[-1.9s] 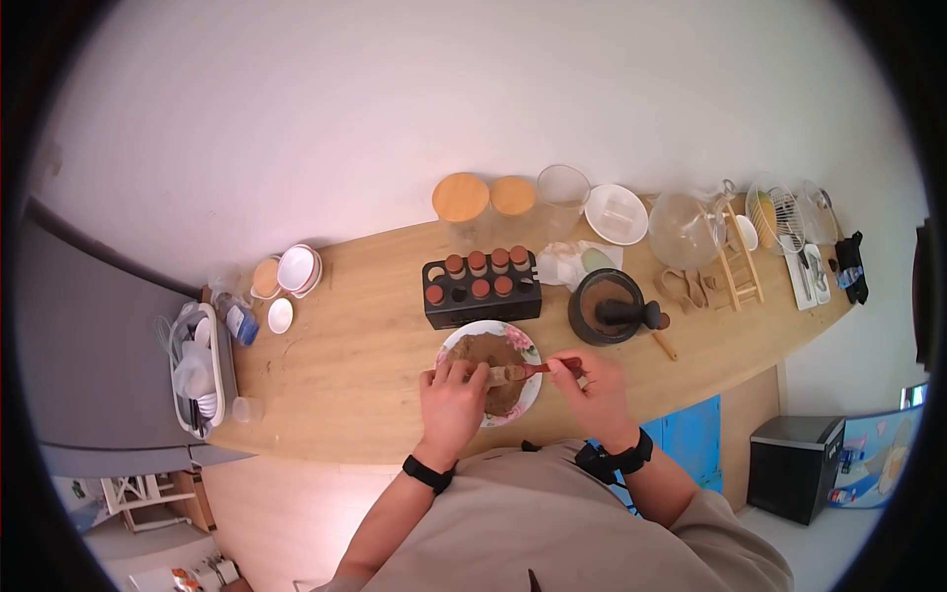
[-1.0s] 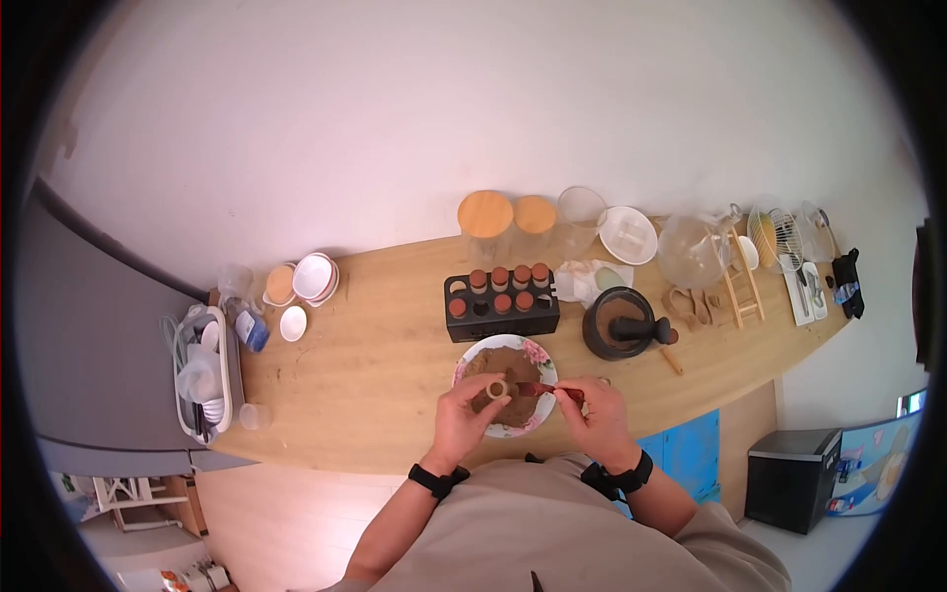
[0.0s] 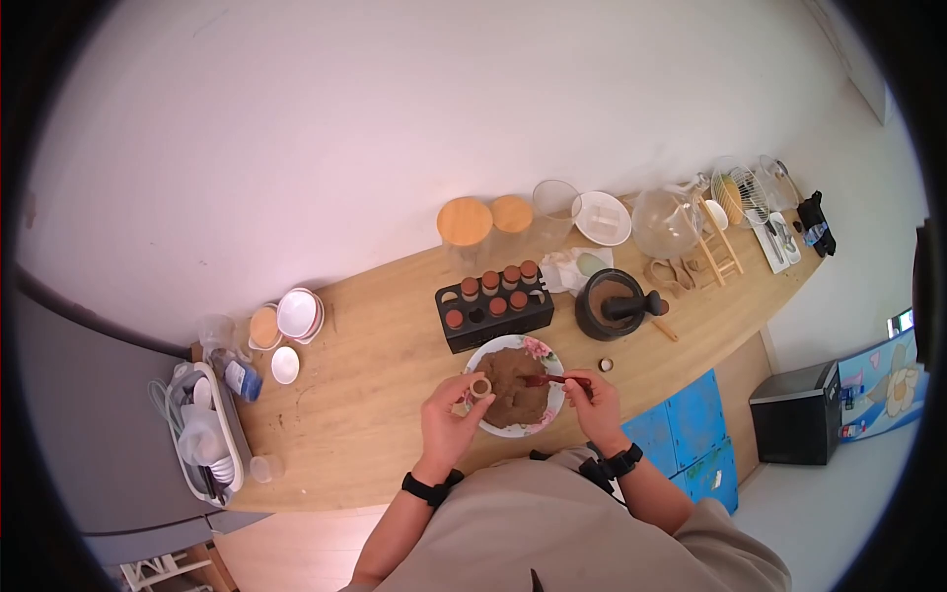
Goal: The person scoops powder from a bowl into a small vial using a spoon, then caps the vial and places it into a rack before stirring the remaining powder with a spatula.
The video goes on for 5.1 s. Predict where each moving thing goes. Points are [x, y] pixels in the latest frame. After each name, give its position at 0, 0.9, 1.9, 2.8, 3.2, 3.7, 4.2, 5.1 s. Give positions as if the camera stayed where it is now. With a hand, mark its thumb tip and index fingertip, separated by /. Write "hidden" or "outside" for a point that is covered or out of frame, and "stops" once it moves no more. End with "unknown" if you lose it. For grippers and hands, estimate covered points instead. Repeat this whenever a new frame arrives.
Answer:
small glass vial: [479, 389] [488, 394] [497, 390] [500, 397] [499, 392] [509, 378] [522, 378] [507, 387]
red spoon: [555, 379] [563, 385] [566, 374] [574, 373] [572, 370] [582, 356] [582, 360] [561, 377]
left hand: [490, 398]/[481, 375] [495, 403]/[488, 378] [500, 399]/[495, 375] [501, 408]/[497, 384] [498, 403]/[497, 379] [506, 391]/[504, 368] [513, 391]/[515, 367] [515, 398]/[508, 377]
right hand: [565, 384]/[563, 377] [585, 374]/[576, 379] [591, 362]/[581, 366] [602, 364]/[595, 365] [598, 360]/[590, 361] [604, 350]/[598, 347] [589, 363]/[589, 356] [573, 377]/[573, 371]

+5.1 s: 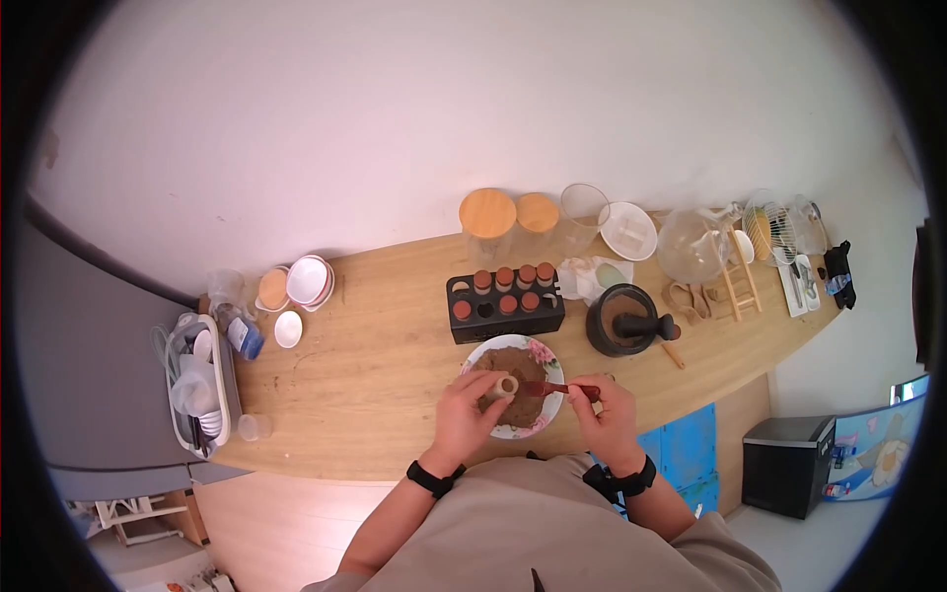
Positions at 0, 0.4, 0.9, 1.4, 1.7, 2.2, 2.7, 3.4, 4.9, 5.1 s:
small glass vial: [503, 388] [501, 390] [509, 390] [505, 394] [513, 397] [490, 386] [444, 377] [430, 418] [403, 434] [397, 435]
red spoon: [559, 388] [560, 392] [561, 397] [553, 398] [556, 401] [553, 399] [549, 406] [541, 342] [473, 374] [488, 378]
left hand: [510, 401]/[506, 378] [503, 399]/[502, 374] [512, 399]/[511, 374] [511, 403]/[511, 379] [517, 404]/[518, 381] [500, 396]/[497, 372] [451, 387]/[442, 367] [440, 423]/[429, 402] [417, 434]/[405, 413] [410, 436]/[398, 417]
right hand: [571, 391]/[572, 385] [579, 388]/[576, 386] [576, 395]/[572, 392] [572, 400]/[565, 395] [573, 404]/[565, 399] [577, 401]/[570, 395] [568, 411]/[562, 405] [556, 351]/[557, 343] [488, 386]/[479, 376] [502, 396]/[492, 384]

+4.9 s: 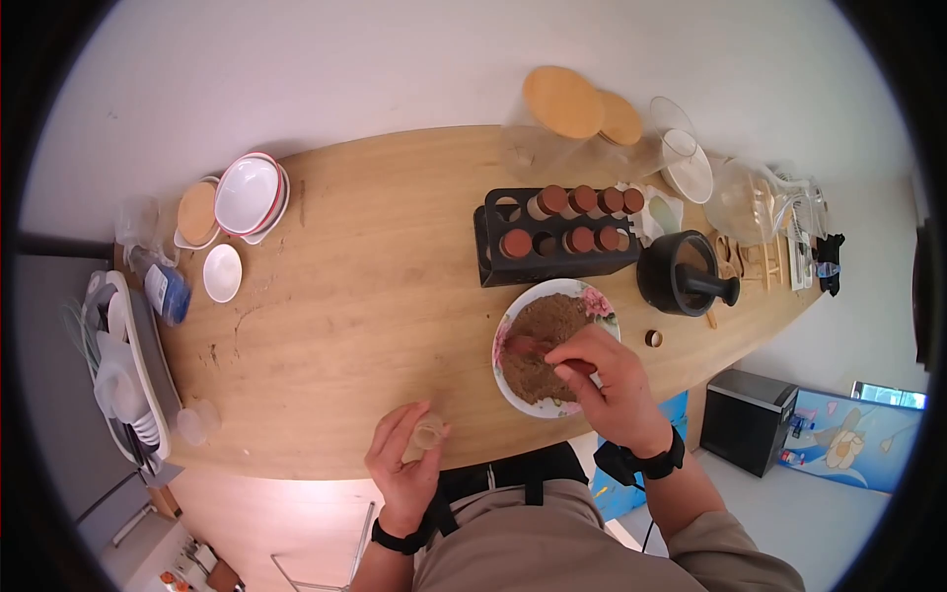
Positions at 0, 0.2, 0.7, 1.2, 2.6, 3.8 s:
small glass vial: [423, 437] [412, 436] [381, 416] [455, 423] [572, 401] [599, 412]
red spoon: [547, 354] [575, 362] [611, 380] [605, 375] [595, 374] [595, 374]
brown vial cap: [653, 337] [653, 337] [653, 337] [653, 337] [675, 347] [641, 423]
left hand: [441, 431]/[423, 406] [430, 434]/[412, 410] [401, 421]/[385, 403] [470, 434]/[455, 414] [579, 417]/[579, 384] [585, 433]/[605, 397]
right hand: [567, 371]/[558, 358] [590, 387]/[583, 373] [628, 408]/[631, 393] [623, 403]/[624, 388] [662, 365]/[673, 341] [630, 446]/[637, 411]

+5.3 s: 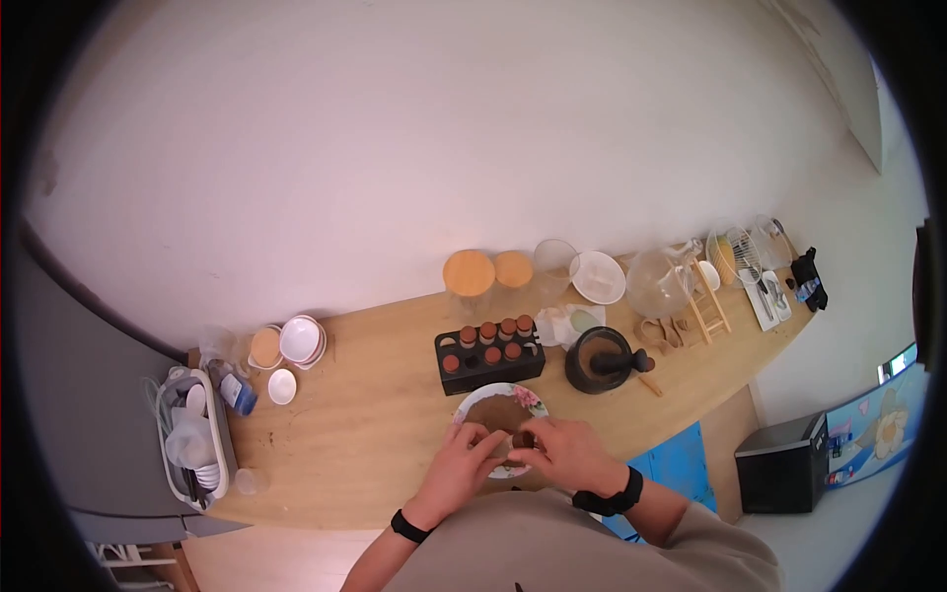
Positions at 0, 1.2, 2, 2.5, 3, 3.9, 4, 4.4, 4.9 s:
small glass vial: [503, 444] [447, 447] [430, 334] [430, 344] [437, 339] stops
red spoon: [532, 444] [532, 444] [532, 444] [532, 444] [532, 444] [532, 444] [532, 444] [519, 463] [514, 465]
brown vial cap: [522, 441] [454, 443] [434, 322] [430, 340] [438, 334] stops
floral bowl of brown powder: [500, 419] [500, 419] [500, 419] [500, 419] [500, 419] [500, 419] [500, 419] [481, 448] [476, 448]
left hand: [499, 462]/[506, 434] [455, 464]/[453, 438] [352, 481]/[354, 488] [359, 472]/[361, 483] [342, 510]/[344, 522] [426, 515]/[418, 501] [459, 507]/[454, 494] [466, 494]/[470, 484] [450, 488]/[451, 473]
right hand: [516, 458]/[527, 435] [453, 458]/[459, 431] [439, 335]/[439, 323] [445, 352]/[442, 342] [563, 434]/[574, 450] [563, 470]/[571, 455] [564, 465]/[576, 445] [540, 479]/[545, 458] [542, 487]/[542, 462]

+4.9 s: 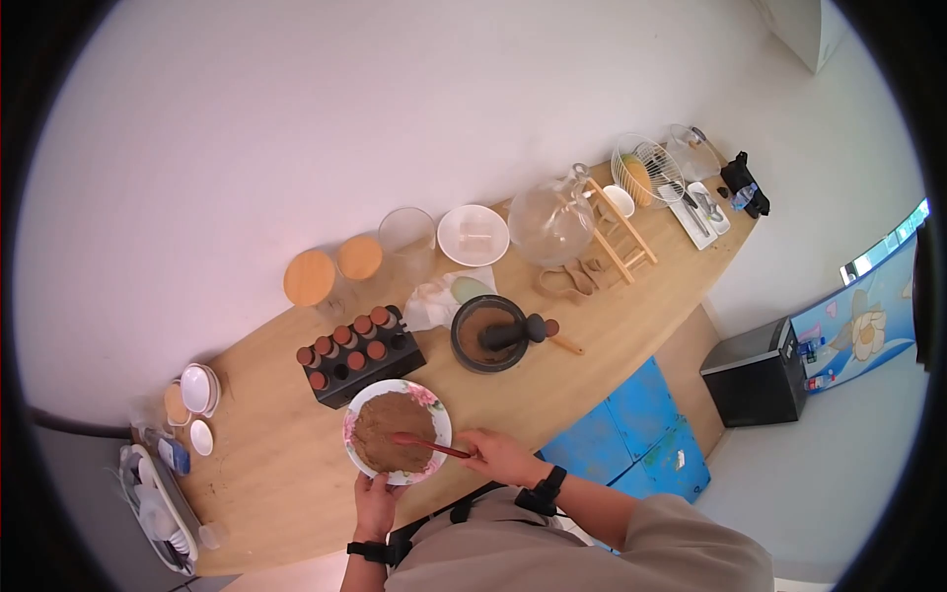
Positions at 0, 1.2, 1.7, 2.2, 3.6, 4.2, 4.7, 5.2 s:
red spoon: [432, 445] [366, 548] stops
floral bowl of brown powder: [397, 432] [390, 430] [388, 440] [382, 442] [318, 485] [335, 501] [333, 492] [362, 519]
green spatula with wooden handle: [564, 342] [564, 342] [569, 312] [523, 273] [452, 425] [358, 470] [378, 449] [321, 451]
left hand: [384, 474]/[383, 458] [388, 476]/[382, 456] [381, 490]/[376, 470] [378, 485]/[372, 464] [320, 521]/[316, 502] [331, 532]/[327, 512] [330, 525]/[325, 506] [349, 540]/[352, 525]
right hand: [463, 463]/[458, 438] [579, 347]/[580, 333] [594, 331]/[590, 322] [570, 288]/[566, 273] [458, 421]/[464, 416] [357, 465]/[356, 464] [377, 452]/[378, 453] [326, 453]/[321, 448]

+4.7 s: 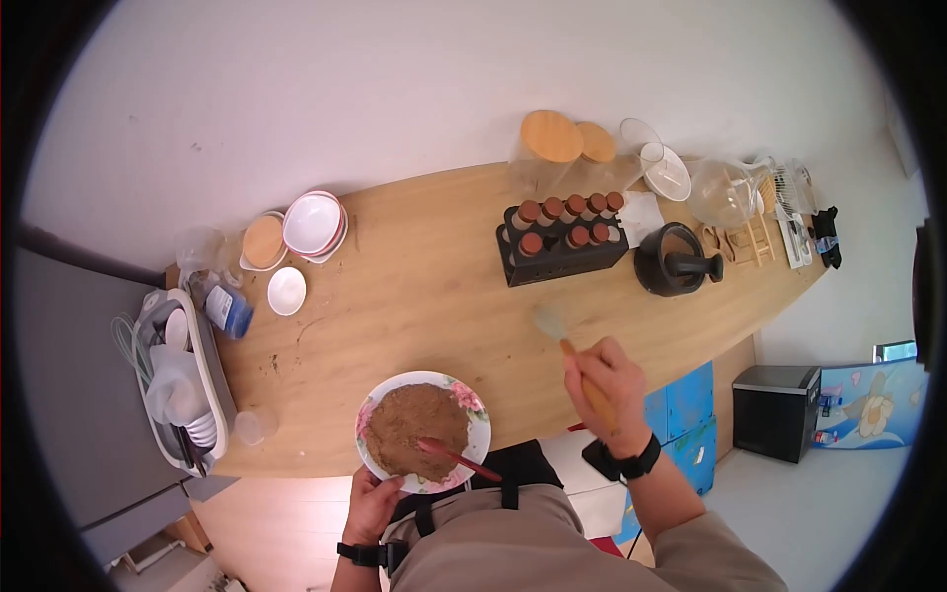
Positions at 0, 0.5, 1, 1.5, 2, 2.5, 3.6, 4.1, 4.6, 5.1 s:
floral bowl of brown powder: [423, 432] [448, 475] [482, 493] [487, 493] [479, 485] stops
green spatula with wooden handle: [576, 360] [497, 346] [522, 443] [514, 440] [501, 438] [496, 435] [496, 531] [494, 537] [660, 415] [508, 519]
left hand: [399, 480]/[397, 451] [411, 505]/[419, 485] [441, 512]/[451, 495] [450, 510]/[460, 494] [444, 503]/[452, 491] [442, 498]/[451, 485] stops
right hand: [567, 365]/[572, 366] [493, 355]/[490, 346] [528, 451]/[524, 444] [515, 442]/[517, 442] [499, 447]/[497, 438] [495, 448]/[491, 439] [495, 547]/[491, 538] [490, 553]/[487, 544] [651, 414]/[654, 412] [501, 522]/[508, 520]

